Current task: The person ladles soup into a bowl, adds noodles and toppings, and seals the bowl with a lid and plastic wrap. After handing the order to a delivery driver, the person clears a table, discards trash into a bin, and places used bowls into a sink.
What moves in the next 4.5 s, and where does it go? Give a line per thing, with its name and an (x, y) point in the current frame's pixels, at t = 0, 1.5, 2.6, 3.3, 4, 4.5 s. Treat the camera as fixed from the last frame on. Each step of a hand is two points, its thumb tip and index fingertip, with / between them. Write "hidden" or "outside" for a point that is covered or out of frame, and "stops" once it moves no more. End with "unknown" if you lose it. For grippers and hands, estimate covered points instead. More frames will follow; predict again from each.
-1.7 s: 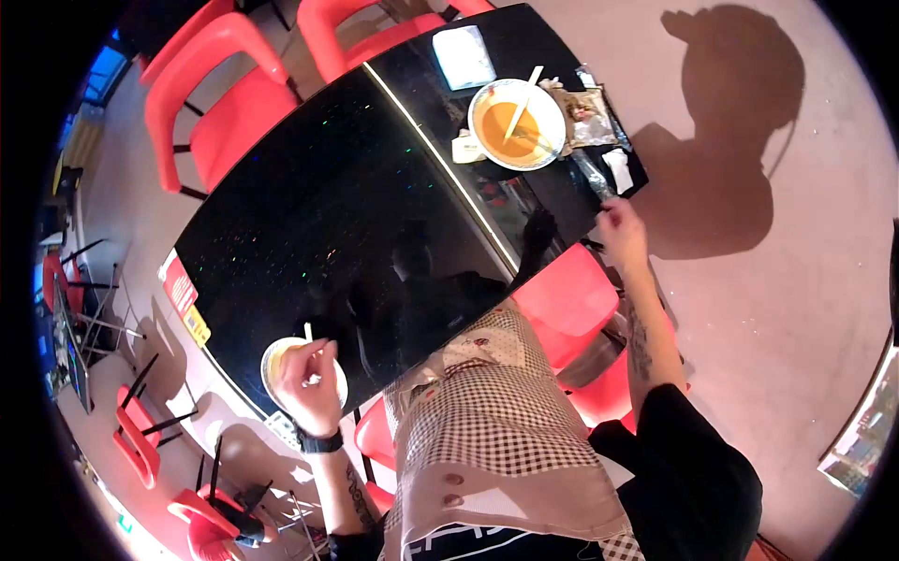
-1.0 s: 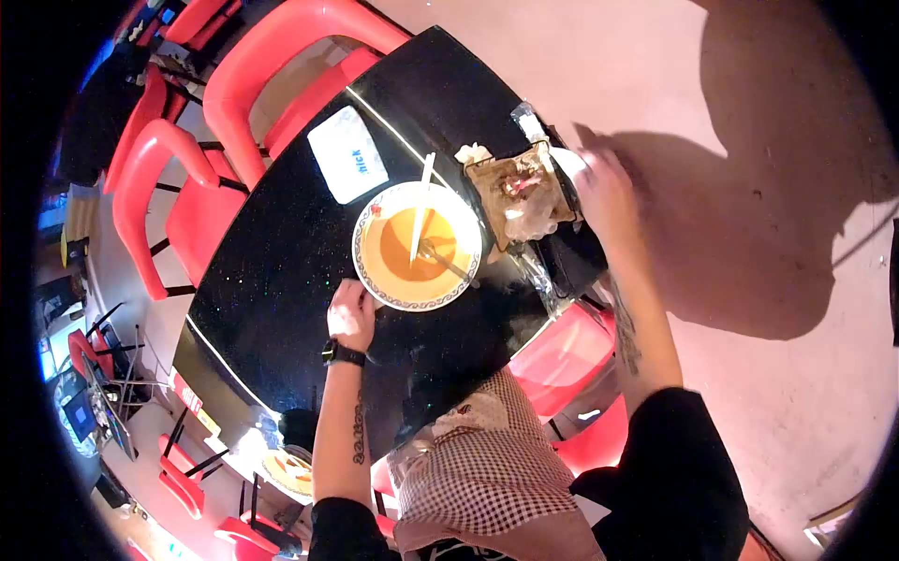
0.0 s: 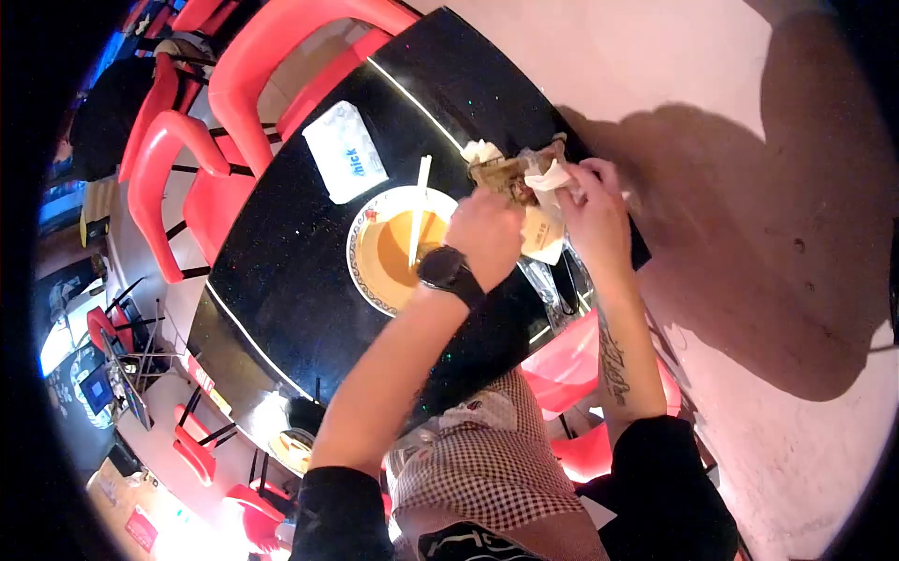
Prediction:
patterned soup bowl with red scrap on rim: (407, 250) (407, 250) (407, 250) (407, 250) (416, 255) (355, 341)
paper-lined wire basket: (525, 194) (525, 194) (534, 220) (565, 338) (261, 506) (274, 506)
white napkin: (548, 177) (561, 214) (561, 214) (561, 390) (246, 528) (259, 518)
small brown paper wrapper: (542, 234) (514, 223) (514, 223) (524, 361) (257, 532) (275, 524)
clear plastic wrapper: (544, 285) (544, 285) (566, 296) (557, 447) (315, 533) hidden
pair of wooden chopsticks: (419, 210) (419, 210) (419, 210) (419, 210) (424, 215) (345, 299)
metal spoon: (445, 271) (445, 271) (445, 271) (445, 271) (442, 266) (380, 343)
left hand: (517, 228)/(513, 220) (535, 298)/(531, 290) (568, 261)/(554, 268) (552, 392)/(550, 374) (286, 525)/(299, 526) (289, 512)/(297, 510)
right hand: (566, 189)/(572, 166) (566, 290)/(561, 284) (615, 330)/(610, 327) (678, 305)/(664, 322) (434, 301)/(431, 276) (392, 386)/(384, 354)

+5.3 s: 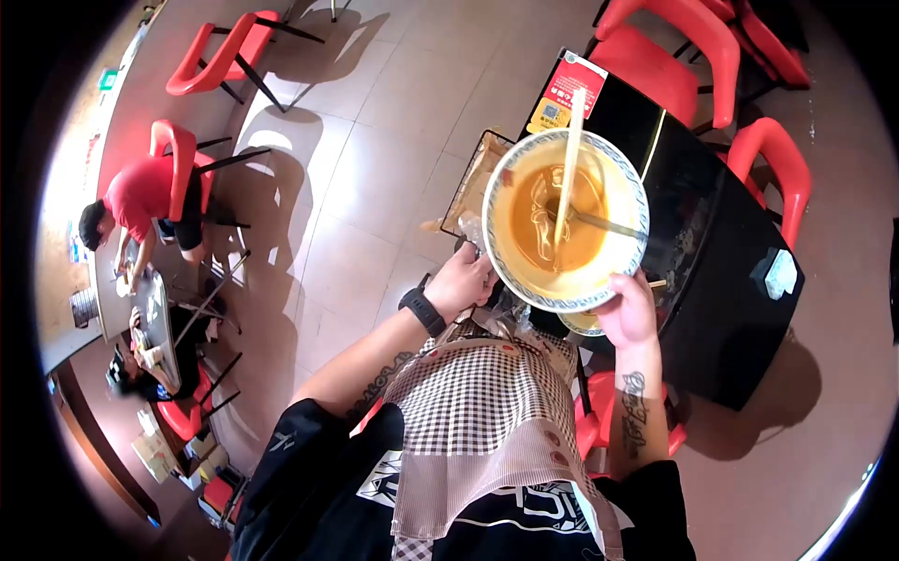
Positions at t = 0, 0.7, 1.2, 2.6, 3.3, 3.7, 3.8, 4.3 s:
patterned soup bowl with red scrap on rim: (566, 220) (503, 193) (468, 190) outside hidden hidden hidden hidden
patterned soup bowl: (587, 317) (587, 317) (595, 286) outside hidden hidden hidden hidden
crumpled white tissue: hidden hidden (599, 283) outside hidden hidden hidden hidden
pair of wooden chopsticks: (570, 165) (499, 155) (471, 154) outside hidden hidden hidden hidden
pair of wooden chopsticks: (656, 283) (656, 283) (637, 286) outside hidden hidden hidden hidden
metal spoon: (596, 222) (528, 188) (493, 181) outside hidden hidden hidden hidden
left hand: (497, 253)/(493, 262) (464, 256)/(473, 257) (442, 246)/(456, 254) outside unknown
right hand: (612, 278)/(601, 242) (590, 243)/(581, 227) (608, 323)/(613, 301) outside unknown

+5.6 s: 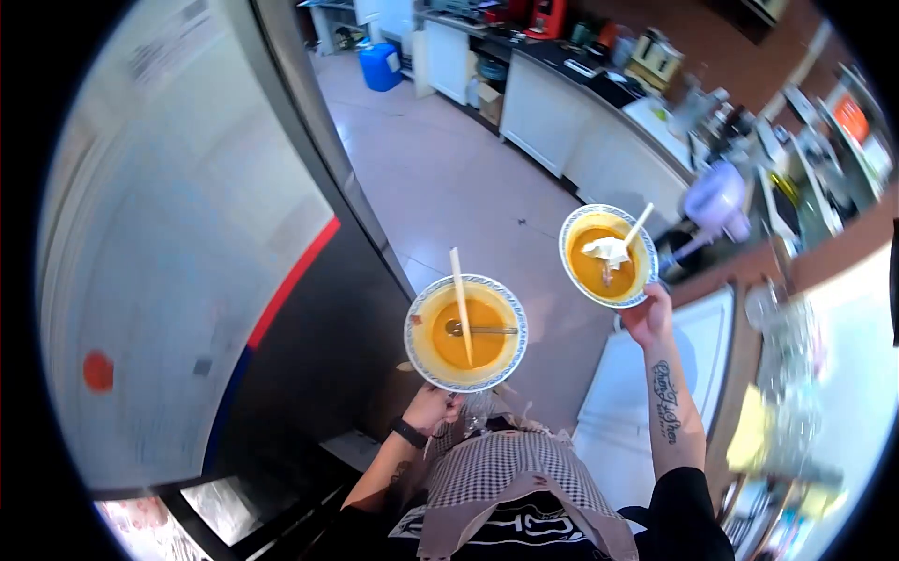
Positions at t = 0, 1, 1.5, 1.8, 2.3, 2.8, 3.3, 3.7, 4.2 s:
patterned soup bowl with red scrap on rim: (465, 332) (382, 45) (320, 47) (305, 55) (300, 52) (314, 42) (311, 46) (311, 47) (298, 38)
patterned soup bowl: (608, 255) (418, 12) (340, 19) (307, 30) (276, 51) (276, 73) (263, 90) (268, 97) (273, 51)
crumpled white tissue: (607, 251) (416, 12) (338, 20) (305, 31) (275, 52) (275, 74) hidden hidden hidden
clear plastic wrapper: (476, 412) (402, 52) (344, 41) (332, 42) (319, 38) (323, 31) (320, 29) stops
pair of wooden chopsticks: (462, 307) (375, 42) (312, 48) (296, 58) (291, 57) (308, 46) (307, 52) (309, 53) (290, 42)
pair of wooden chopsticks: (638, 224) outside (336, 10) (298, 25) (265, 50) (264, 74) hidden hidden hidden
metal spoon: (480, 330) (387, 43) (322, 44) (305, 54) (296, 53) (310, 45) (307, 50) (306, 51) (295, 41)
left hand: (455, 385)/(463, 390) (388, 55)/(391, 53) (331, 48)/(335, 44) (320, 51)/(322, 48) (314, 43)/(315, 42) (322, 33)/(323, 34) (316, 37)/(316, 38) (313, 38)/(311, 40) (308, 31)/(310, 30)
right hand: (645, 287)/(629, 267) (435, 5)/(427, 9) (353, 9)/(346, 14) (317, 19)/(311, 26) (282, 41)/(278, 48) (278, 64)/(276, 70) (270, 85)/(258, 91) (267, 90)/(262, 97) (275, 44)/(274, 50)

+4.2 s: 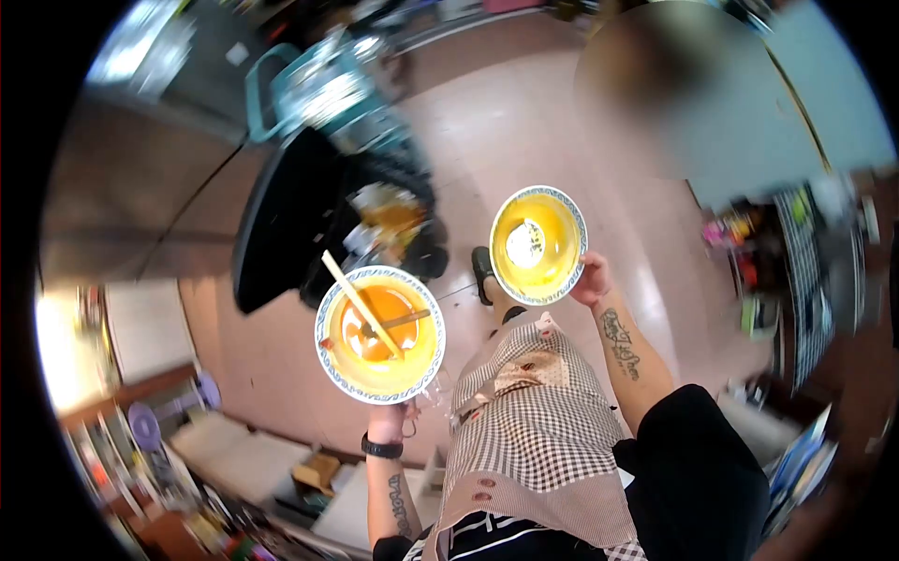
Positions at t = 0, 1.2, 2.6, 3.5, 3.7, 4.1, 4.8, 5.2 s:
patterned soup bowl with red scrap on rim: (381, 335) (783, 344) (413, 235) (357, 205) (347, 204) (351, 213) (365, 220) (365, 209)
patterned soup bowl: (538, 244) (710, 500) hidden hidden hidden hidden hidden hidden
paper-lined wire basket: hidden hidden (383, 274) (341, 272) (341, 268) (328, 271) (346, 273) (341, 247)
clear plastic wrapper: (435, 400) (751, 400) hidden hidden hidden hidden (328, 292) (327, 270)
pair of wooden chopsticks: (362, 304) (795, 326) (388, 212) (350, 212) hidden hidden hidden hidden
metal spoon: (396, 321) (779, 348) (417, 224) (354, 200) hidden hidden hidden hidden
left hand: (393, 375)/(407, 382) (766, 375)/(762, 380) (425, 303)/(435, 314) (353, 285)/(351, 303) (352, 284)/(344, 296) (338, 275)/(336, 292) (360, 299)/(355, 303) (340, 281)/(345, 281)
right hand: (580, 257)/(558, 247) (709, 504)/(709, 500) (460, 227)/(436, 198) (371, 194)/(366, 177) (366, 216)/(349, 191) (353, 210)/(352, 186) (367, 216)/(367, 196) (368, 200)/(375, 181)

